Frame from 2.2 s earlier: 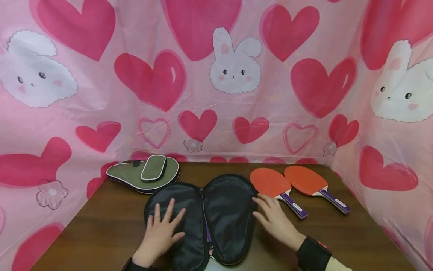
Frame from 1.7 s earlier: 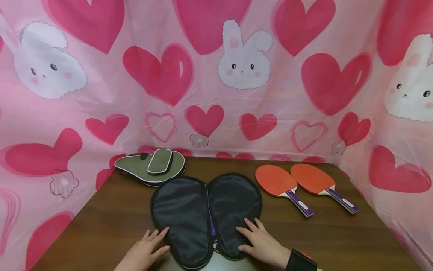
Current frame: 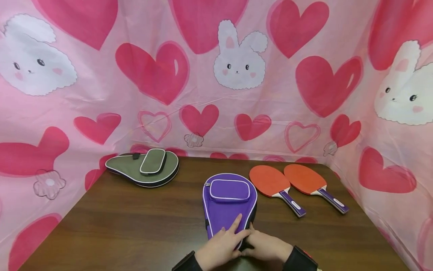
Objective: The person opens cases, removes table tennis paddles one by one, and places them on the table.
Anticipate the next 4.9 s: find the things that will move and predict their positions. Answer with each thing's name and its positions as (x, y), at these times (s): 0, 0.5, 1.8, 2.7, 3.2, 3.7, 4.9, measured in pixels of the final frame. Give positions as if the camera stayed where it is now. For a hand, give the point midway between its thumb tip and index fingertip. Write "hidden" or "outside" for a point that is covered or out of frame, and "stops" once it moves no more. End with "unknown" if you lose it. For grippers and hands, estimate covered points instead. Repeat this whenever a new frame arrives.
purple paddle case: (229, 209) (229, 210) (182, 216) (114, 221) (106, 221) stops
right hand: (234, 249) (247, 202) (203, 231) (124, 259) (112, 258) (135, 237) (200, 186)

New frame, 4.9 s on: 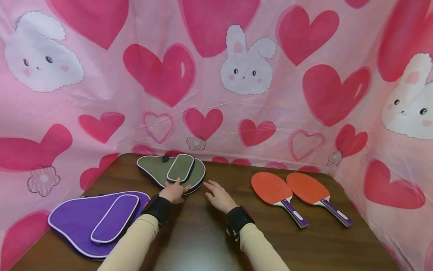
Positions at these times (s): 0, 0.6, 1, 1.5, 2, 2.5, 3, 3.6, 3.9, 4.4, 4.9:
olive green paddle case: hidden (204, 184) (214, 191) (217, 201) (220, 209) (220, 210) (221, 210) (221, 210) (221, 210) (221, 210) (219, 207)
right hand: (202, 190) (218, 194) (226, 209) (227, 225) (226, 238) (236, 227) (248, 225) (250, 231) (250, 233) (240, 252) (237, 245)

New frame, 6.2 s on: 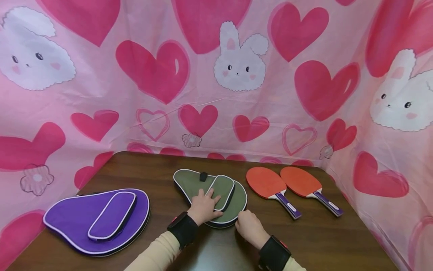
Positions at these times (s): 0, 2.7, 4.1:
olive green paddle case: (214, 197) (202, 196) (202, 205)
left hand: (217, 208) (213, 195) (210, 209)
right hand: (236, 227) (223, 221) (232, 198)

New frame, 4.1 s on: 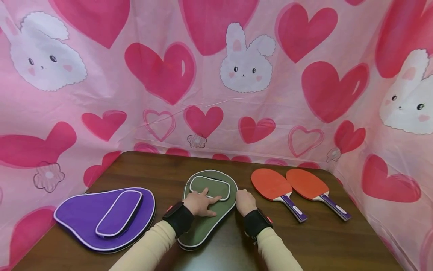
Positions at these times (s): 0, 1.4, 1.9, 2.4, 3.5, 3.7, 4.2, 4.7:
left hand: (215, 209) (216, 211) (223, 207) (229, 211) stops
right hand: (236, 199) (227, 218) (233, 205) (235, 205) (241, 202) (239, 199) (241, 201) (255, 214)

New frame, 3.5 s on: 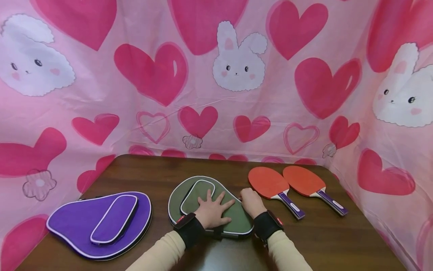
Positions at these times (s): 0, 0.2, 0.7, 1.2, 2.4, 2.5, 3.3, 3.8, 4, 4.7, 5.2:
olive green paddle case: (208, 208) (205, 209) (205, 210) (204, 211) (204, 214) (204, 214) (204, 216) (204, 216) (205, 211) (218, 203) (222, 202)
left hand: (230, 213) (229, 211) (229, 211) (228, 210) (227, 209) (227, 209) (238, 226) (238, 233) (236, 232) (221, 218) (215, 221)
right hand: (238, 202) (237, 199) (239, 200) (252, 213) (243, 238) (243, 239) (215, 203) (203, 203) (205, 200) (224, 196) (228, 199)

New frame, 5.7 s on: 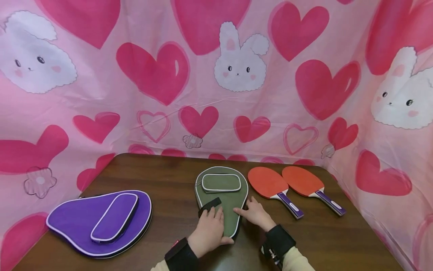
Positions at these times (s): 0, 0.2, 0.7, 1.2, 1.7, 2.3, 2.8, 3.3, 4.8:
olive green paddle case: (222, 202) (221, 201) (216, 193) (198, 198) (195, 205) stops
red paddle with blue handle: hidden hidden (228, 189) (228, 189) (228, 189) (225, 189) (225, 189) (234, 188) (339, 231)
left hand: (224, 229) (226, 229) (214, 202) (169, 191) (153, 211) (190, 204) (203, 217) stops
right hand: (236, 206) (234, 207) (214, 189) (179, 221) (173, 236) (210, 193) (219, 198) (230, 195) (340, 248)

